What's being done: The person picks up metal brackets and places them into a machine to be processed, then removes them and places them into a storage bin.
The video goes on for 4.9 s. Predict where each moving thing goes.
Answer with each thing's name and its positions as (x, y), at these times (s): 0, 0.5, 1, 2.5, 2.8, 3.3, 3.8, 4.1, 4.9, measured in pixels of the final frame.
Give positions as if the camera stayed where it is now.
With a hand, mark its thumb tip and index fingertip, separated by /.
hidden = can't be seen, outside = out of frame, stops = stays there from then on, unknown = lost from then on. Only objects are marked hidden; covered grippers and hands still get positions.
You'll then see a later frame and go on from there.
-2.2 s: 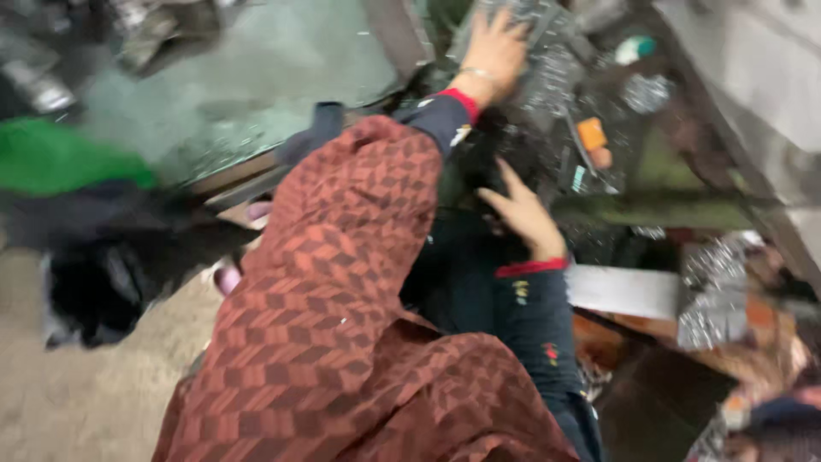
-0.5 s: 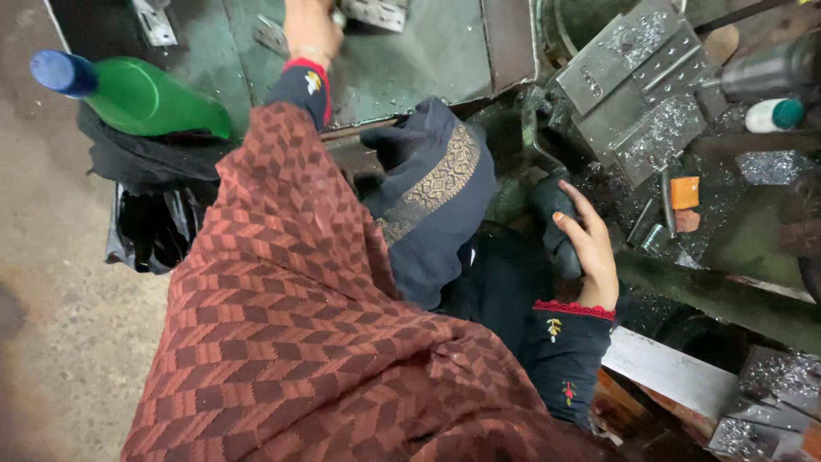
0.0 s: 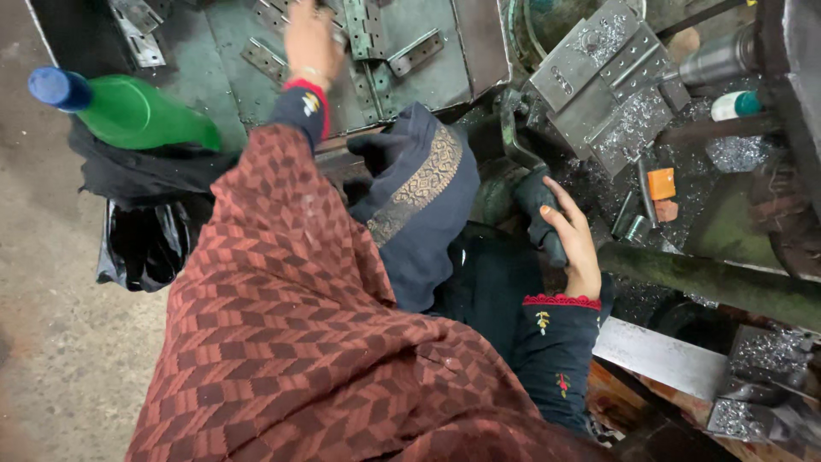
cloth-wrapped machine lever handle: (539, 205) (539, 206) (544, 207) (533, 218) (533, 219) (552, 230) (551, 227) (547, 228) (535, 231)
perforated steel hinge: hidden hidden hidden hidden hidden (320, 79) (343, 47) (457, 38) (600, 112)
right hand: (544, 213)/(545, 182) (542, 216)/(544, 181) (547, 211)/(551, 177) (536, 218)/(538, 189) (535, 220)/(542, 191) (546, 227)/(556, 197) (543, 226)/(553, 195) stops

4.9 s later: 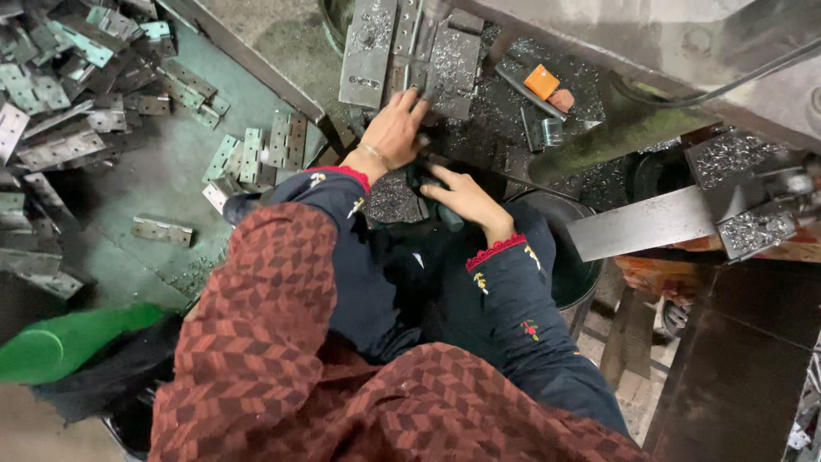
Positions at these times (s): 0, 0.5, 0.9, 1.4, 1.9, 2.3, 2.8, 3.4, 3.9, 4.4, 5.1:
cloth-wrapped machine lever handle: (436, 199) (442, 189) (434, 166) (433, 186) (427, 189) (425, 200) (426, 190) (429, 196) (447, 170) (451, 179) (451, 179)
perforated steel hinge: (410, 82) (408, 91) (423, 38) (431, 27) (424, 30) (419, 29) (420, 32) (412, 60) (422, 79) (408, 78) (424, 65)
left hand: (423, 143)/(426, 101) (403, 127)/(397, 113) (419, 92)/(413, 86) (417, 92)/(413, 81) (417, 76)/(411, 67) (411, 68)/(409, 62) (416, 79)/(408, 70) (405, 104)/(401, 94) (411, 112)/(408, 102) (397, 96)/(400, 80) (412, 93)/(408, 76)
right hand: (427, 190)/(430, 168) (427, 195)/(433, 160) (439, 197)/(449, 153) (435, 212)/(448, 165) (427, 218)/(439, 172) (425, 226)/(435, 181) (426, 217)/(435, 174) (426, 213)/(431, 169) (445, 183)/(438, 152) (450, 160)/(460, 132) (441, 115)/(432, 83)

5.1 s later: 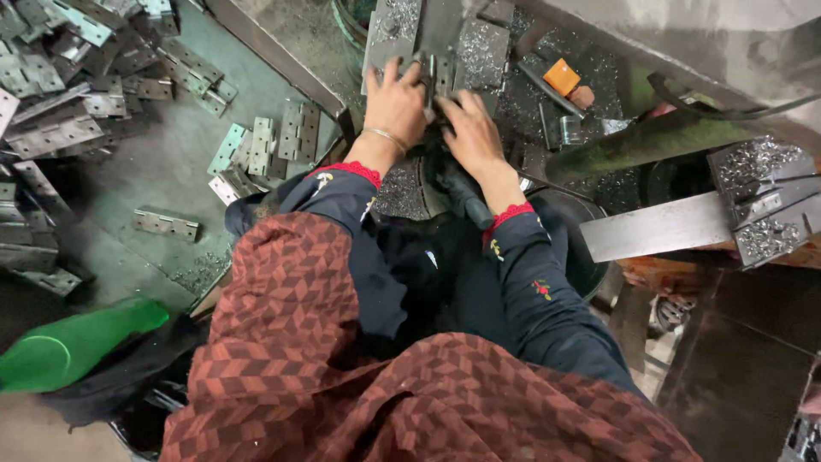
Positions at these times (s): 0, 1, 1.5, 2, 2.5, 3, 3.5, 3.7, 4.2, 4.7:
cloth-wrapped machine lever handle: (459, 190) (439, 187) (439, 188) (434, 196) (431, 194) (429, 203) (430, 207) (424, 196) (420, 199) (423, 192)
perforated steel hinge: (434, 81) (430, 74) (429, 59) (426, 50) (420, 36) (418, 36) (427, 31) (411, 40) (419, 46) (419, 46)
left hand: (420, 109)/(416, 90) (427, 107)/(419, 95) (421, 96)/(417, 86) (417, 86)/(414, 75) (412, 88)/(406, 77) (413, 89)/(408, 79) (419, 88)/(413, 77) (403, 88)/(395, 72) (245, 192)/(228, 183) (248, 189)/(204, 200)
right hand: (450, 133)/(441, 100) (448, 219)/(451, 173) (447, 221)/(452, 173) (437, 226)/(443, 183) (432, 219)/(439, 177) (433, 224)/(440, 181) (434, 234)/(442, 187) (431, 219)/(432, 176) (437, 208)/(425, 181) (442, 203)/(427, 177)

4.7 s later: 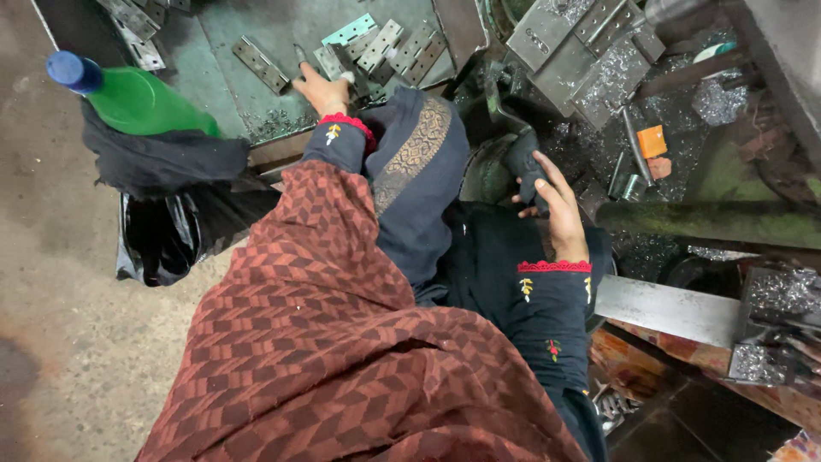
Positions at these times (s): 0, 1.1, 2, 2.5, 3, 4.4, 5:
cloth-wrapped machine lever handle: (526, 164) (527, 157) (588, 169) (572, 141) (562, 104) (485, 133) (491, 124)
perforated steel hinge: (333, 64) (331, 57) (362, 10) (570, 31) (567, 39) hidden hidden
left hand: (347, 75)/(303, 60) (331, 64)/(304, 48) (349, 18)/outside (543, 105)/(560, 65) (538, 77)/(538, 64) (548, 47)/(548, 47) (541, 45)/(540, 44)
right hand: (539, 183)/(535, 153) (540, 184)/(537, 155) (537, 185)/(539, 158) (523, 178)/(529, 150) (515, 174)/(535, 137) (489, 179)/(516, 145) (487, 181)/(512, 144)

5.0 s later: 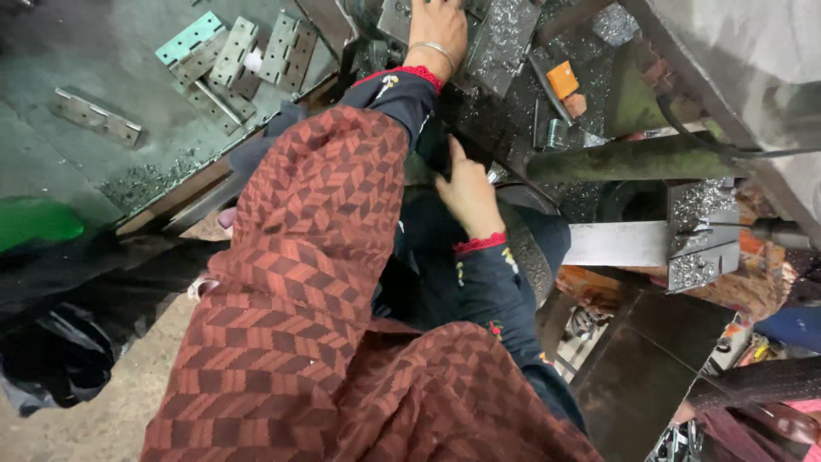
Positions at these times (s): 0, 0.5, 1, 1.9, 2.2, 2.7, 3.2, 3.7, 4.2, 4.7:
cloth-wrapped machine lever handle: (437, 151) (452, 160) (535, 172) (495, 146) (495, 146) (495, 146) (443, 155) (426, 167) (410, 184) (392, 190)
perforated steel hinge: hidden outside (497, 55) (529, 52) (494, 35) (476, 20) (474, 9) (468, 2) (460, 4) (450, 3)
left hand: (456, 19)/(454, 17) (457, 21)/(457, 11) (443, 82)/(436, 77) (464, 50)/(463, 21) (445, 49)/(451, 28) (451, 51)/(445, 38) (445, 50)/(441, 32) (450, 34)/(448, 20) (451, 38)/(446, 28) (441, 35)/(439, 18)
right hand: (438, 178)/(454, 134) (430, 181)/(457, 132) (464, 171)/(471, 135) (535, 84)/(549, 76) (467, 93)/(471, 71) (453, 144)/(467, 111) (423, 193)/(451, 140) (420, 194)/(448, 146) (413, 207)/(436, 160) (399, 210)/(424, 166)

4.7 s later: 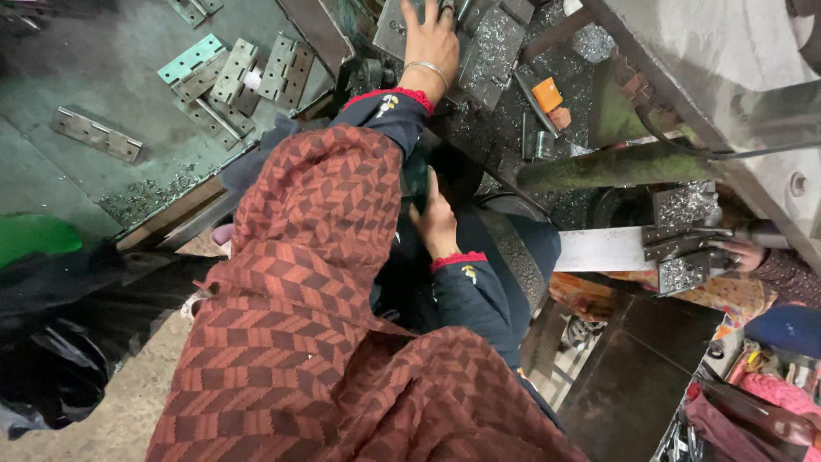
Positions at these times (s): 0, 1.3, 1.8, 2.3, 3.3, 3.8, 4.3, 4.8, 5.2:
cloth-wrapped machine lever handle: (416, 182) hidden hidden hidden (617, 163) (643, 160) (677, 138) (635, 121) hidden
perforated steel hinge: (467, 13) hidden hidden hidden hidden outside stops
perforated steel hinge: (235, 73) hidden hidden hidden (250, 45) (265, 41) (477, 38) (474, 42) (481, 40)
right hand: (410, 209)/(434, 167) outside/(436, 442) (506, 439)/(429, 417) (515, 208)/(512, 163) (496, 136)/(500, 110) (498, 139)/(502, 118) (497, 144)/(500, 122) (507, 122)/(508, 107) (481, 109)/(504, 79)

